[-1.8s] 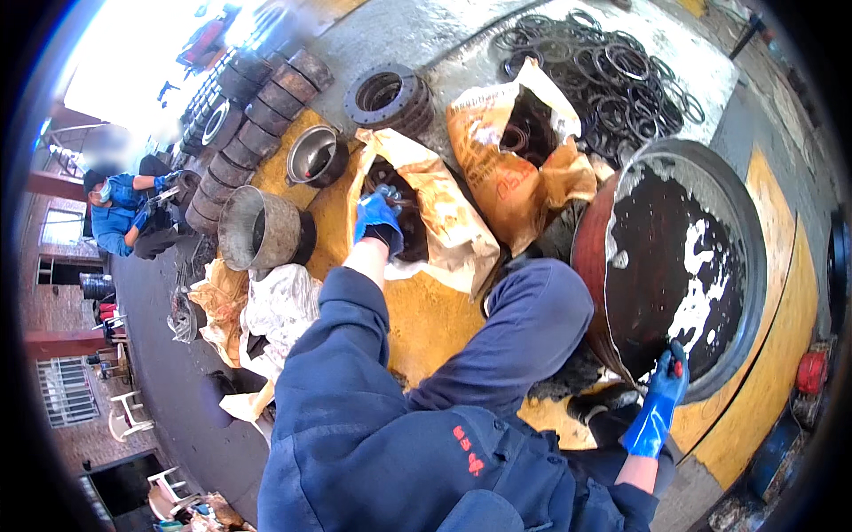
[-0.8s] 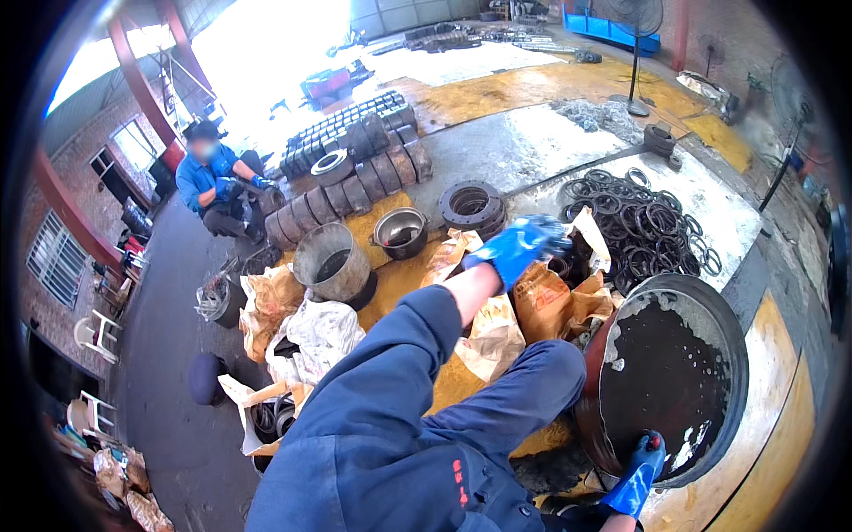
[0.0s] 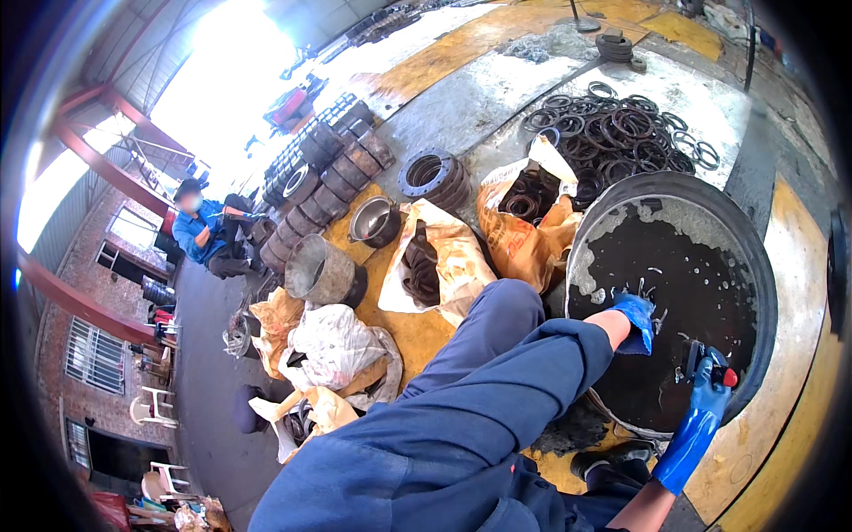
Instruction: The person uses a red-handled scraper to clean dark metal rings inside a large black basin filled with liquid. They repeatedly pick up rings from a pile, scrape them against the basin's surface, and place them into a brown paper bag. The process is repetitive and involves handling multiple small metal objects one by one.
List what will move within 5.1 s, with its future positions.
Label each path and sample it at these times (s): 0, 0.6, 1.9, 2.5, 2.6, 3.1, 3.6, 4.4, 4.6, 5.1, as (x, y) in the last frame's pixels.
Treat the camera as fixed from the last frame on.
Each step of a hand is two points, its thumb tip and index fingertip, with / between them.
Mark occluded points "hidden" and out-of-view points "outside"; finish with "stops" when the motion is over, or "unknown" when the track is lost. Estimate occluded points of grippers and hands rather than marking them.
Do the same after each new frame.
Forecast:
red-tipped black-handled brush: (708, 368) (708, 360) (714, 345) (735, 392) (737, 394) (736, 397) (725, 391) (742, 405) (740, 399) (706, 366)
bunch of dark metal rings: (646, 306) (644, 301) (606, 321) (663, 306) (675, 302) (711, 290) (727, 305) (733, 310) (724, 319) hidden
left hand: (643, 334)/(643, 317) (611, 337)/(620, 317) (610, 309)/(610, 302) (662, 240)/(658, 242) (670, 243)/(662, 243) (672, 247)/(666, 243) (707, 310)/(703, 306) (724, 333)/(727, 335) (708, 327)/(712, 332) (628, 318)/(634, 319)
right hand: (706, 360)/(711, 353) (699, 352)/(703, 343) (710, 339)/(709, 340) (737, 381)/(739, 378) (739, 381)/(741, 379) (739, 384)/(742, 381) (726, 377)/(728, 373) (743, 391)/(743, 388) (741, 385)/(741, 382) (703, 362)/(705, 362)

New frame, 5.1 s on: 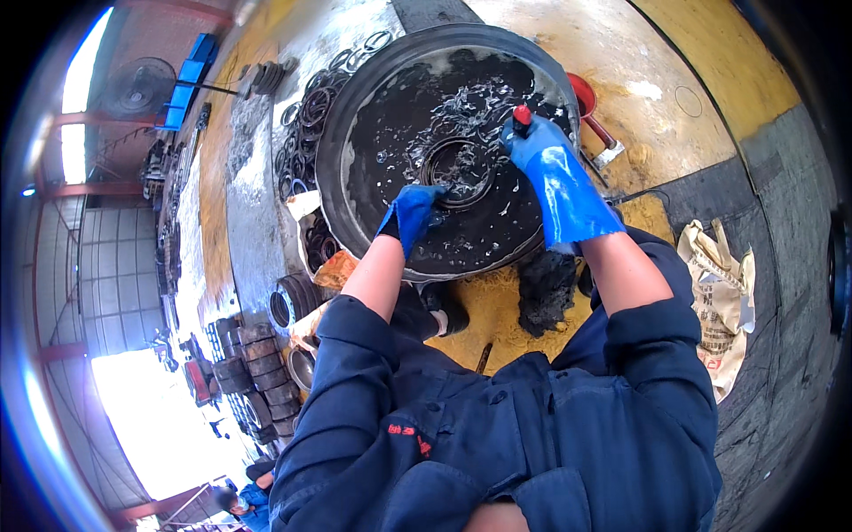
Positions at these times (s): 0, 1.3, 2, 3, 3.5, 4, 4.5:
red-tipped black-handled brush: (516, 129) (494, 154) (485, 148) (447, 218) (473, 160) (451, 174) (438, 158)
thin stack of rusty brown metal rings: (457, 173) (429, 190) (430, 183) (426, 185) (411, 182) (408, 187) (424, 195)
left hand: (440, 198)/(448, 191) (415, 190)/(418, 179) (419, 184)/(420, 172) (398, 184)/(408, 177) (383, 183)/(392, 176) (380, 179)/(391, 176) (396, 175)/(406, 177)
right hand: (508, 133)/(515, 128) (480, 144)/(483, 152) (470, 139)/(472, 138) (442, 225)/(432, 212) (457, 166)/(461, 164) (449, 173)/(446, 163) (425, 167)/(419, 150)

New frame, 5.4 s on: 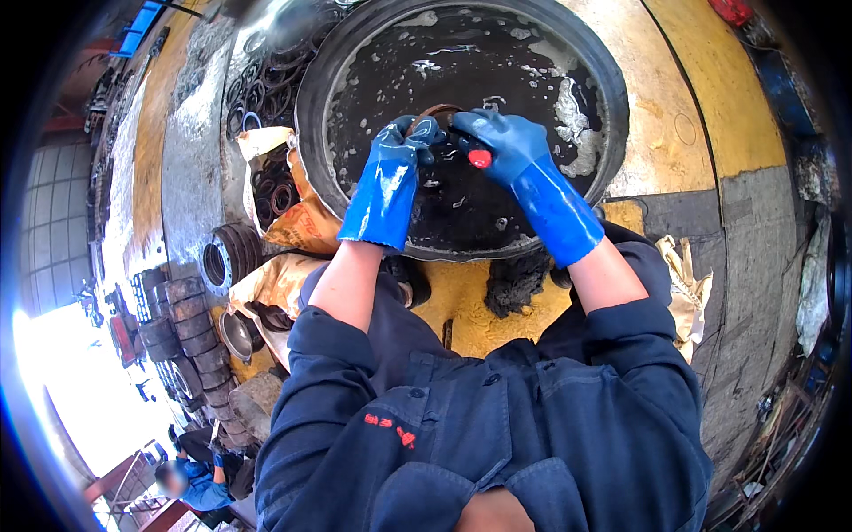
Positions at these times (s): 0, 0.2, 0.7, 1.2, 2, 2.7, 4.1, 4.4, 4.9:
thin stack of rusty brown metal rings: (442, 142) (445, 137) (441, 138) (448, 133) (449, 140) (426, 132) (450, 135) (453, 135) (441, 134)
left hand: (431, 121)/(436, 127) (437, 119)/(441, 124) (431, 119)/(435, 122) (433, 119)/(435, 117) (450, 141)/(438, 97) (412, 108)/(416, 110) (417, 125)/(421, 123) (415, 126)/(422, 123) (408, 134)/(417, 127)
right hand: (467, 139)/(458, 124) (466, 144)/(475, 140) (471, 132)/(469, 111) (464, 141)/(458, 152) (492, 141)/(490, 134) (467, 128)/(463, 112) (449, 140)/(449, 145) (443, 141)/(445, 142) (468, 144)/(458, 116)

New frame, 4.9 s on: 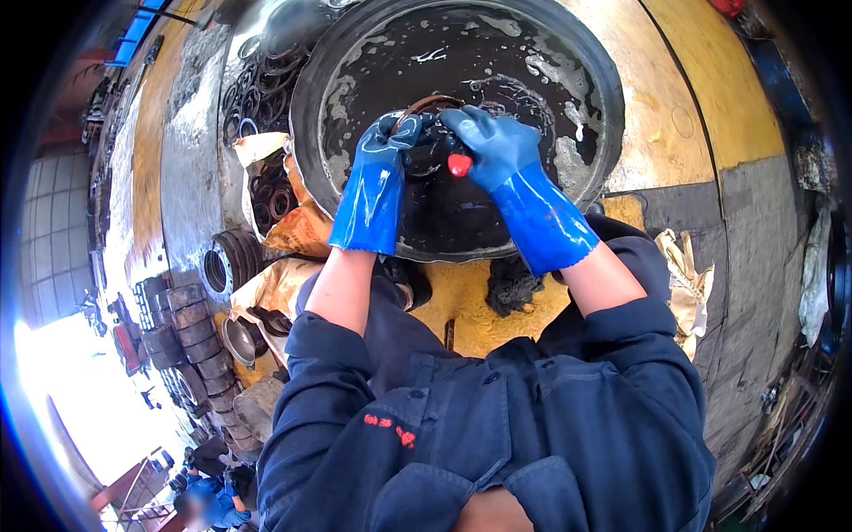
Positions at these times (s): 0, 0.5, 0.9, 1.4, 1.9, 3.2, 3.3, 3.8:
red-tipped black-handled brush: (454, 146) (463, 155) (542, 118) (471, 145) (468, 140) (490, 138) (501, 116) (482, 152)
thin stack of rusty brown metal rings: (433, 136) (440, 136) (455, 135) (445, 186) (440, 197) (437, 144) (432, 148) (407, 131)
left hand: (399, 137)/(409, 130) (418, 136)/(423, 127) (446, 152)/(448, 139) (403, 137)/(413, 140) (422, 168)/(434, 157) (398, 125)/(418, 120) (391, 124)/(409, 120) (374, 120)/(389, 113)
right hand: (461, 145)/(449, 117) (450, 143)/(447, 147) (528, 111)/(531, 110) (453, 155)/(449, 148) (454, 134)/(444, 133) (481, 148)/(484, 138) (484, 120)/(483, 106) (469, 148)/(466, 143)

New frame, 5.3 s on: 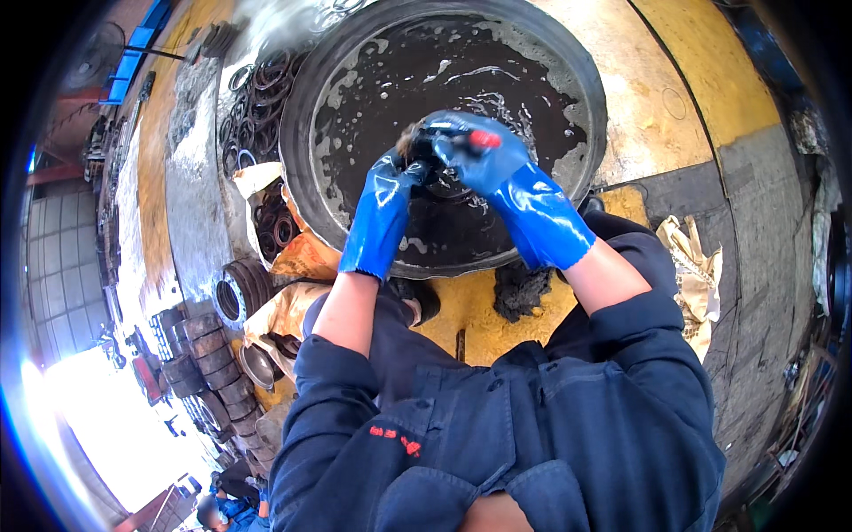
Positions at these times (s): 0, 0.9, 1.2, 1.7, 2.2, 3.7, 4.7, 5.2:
red-tipped black-handled brush: (453, 137) (484, 120) (471, 155) (482, 134) (479, 134) (474, 152) (457, 159) (447, 154)
thin stack of rusty brown metal rings: (437, 160) (417, 144) (413, 137) (413, 131) (415, 173) (398, 152) (401, 144) (403, 142)
left hand: (428, 161)/(433, 148) (402, 152)/(401, 139) (392, 150)/(389, 138) (389, 148)/(385, 135) (410, 160)/(408, 144) (381, 140)/(382, 129) (385, 138)/(384, 125) (390, 143)/(391, 129)
right hand: (442, 143)/(436, 123) (468, 125)/(471, 119) (464, 136)/(471, 150) (451, 145)/(459, 145) (478, 145)/(478, 129) (457, 152)/(457, 152) (446, 149)/(444, 149) (445, 158)/(444, 143)

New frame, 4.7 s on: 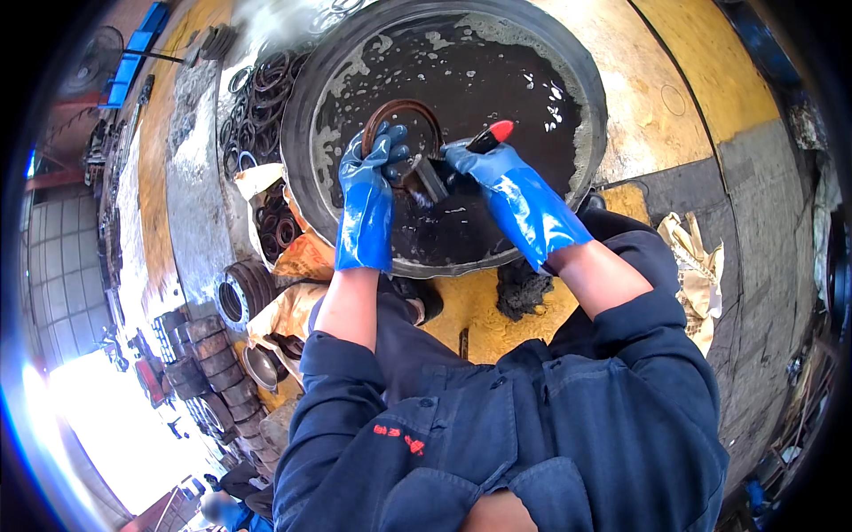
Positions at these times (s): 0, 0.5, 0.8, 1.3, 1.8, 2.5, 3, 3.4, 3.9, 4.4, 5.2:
red-tipped black-handled brush: (458, 158) (448, 154) (478, 127) (464, 150) (481, 150) (479, 137) (464, 116) (461, 163) (455, 150) (450, 148) (468, 161)
thin stack of rusty brown metal rings: (402, 144) (404, 142) (407, 149) (414, 144) (396, 129) (430, 164) (413, 162) (399, 146) (416, 144) (408, 144) (393, 148)
left hand: (386, 138)/(385, 125) (391, 143)/(392, 129) (392, 147)/(394, 133) (402, 141)/(404, 125) (380, 140)/(386, 123) (429, 158)/(426, 146) (395, 144)/(399, 134) (387, 137)/(387, 125) (404, 139)/(401, 126) (397, 142)/(401, 126) (362, 124)/(378, 113)
right hand: (447, 149)/(445, 148) (446, 158)/(445, 143) (475, 135)/(470, 120) (447, 151)/(446, 148) (463, 134)/(471, 144) (476, 143)/(477, 130) (453, 124)/(448, 111) (458, 148)/(460, 153) (449, 155)/(447, 147) (446, 157)/(448, 153) (471, 166)/(467, 138)

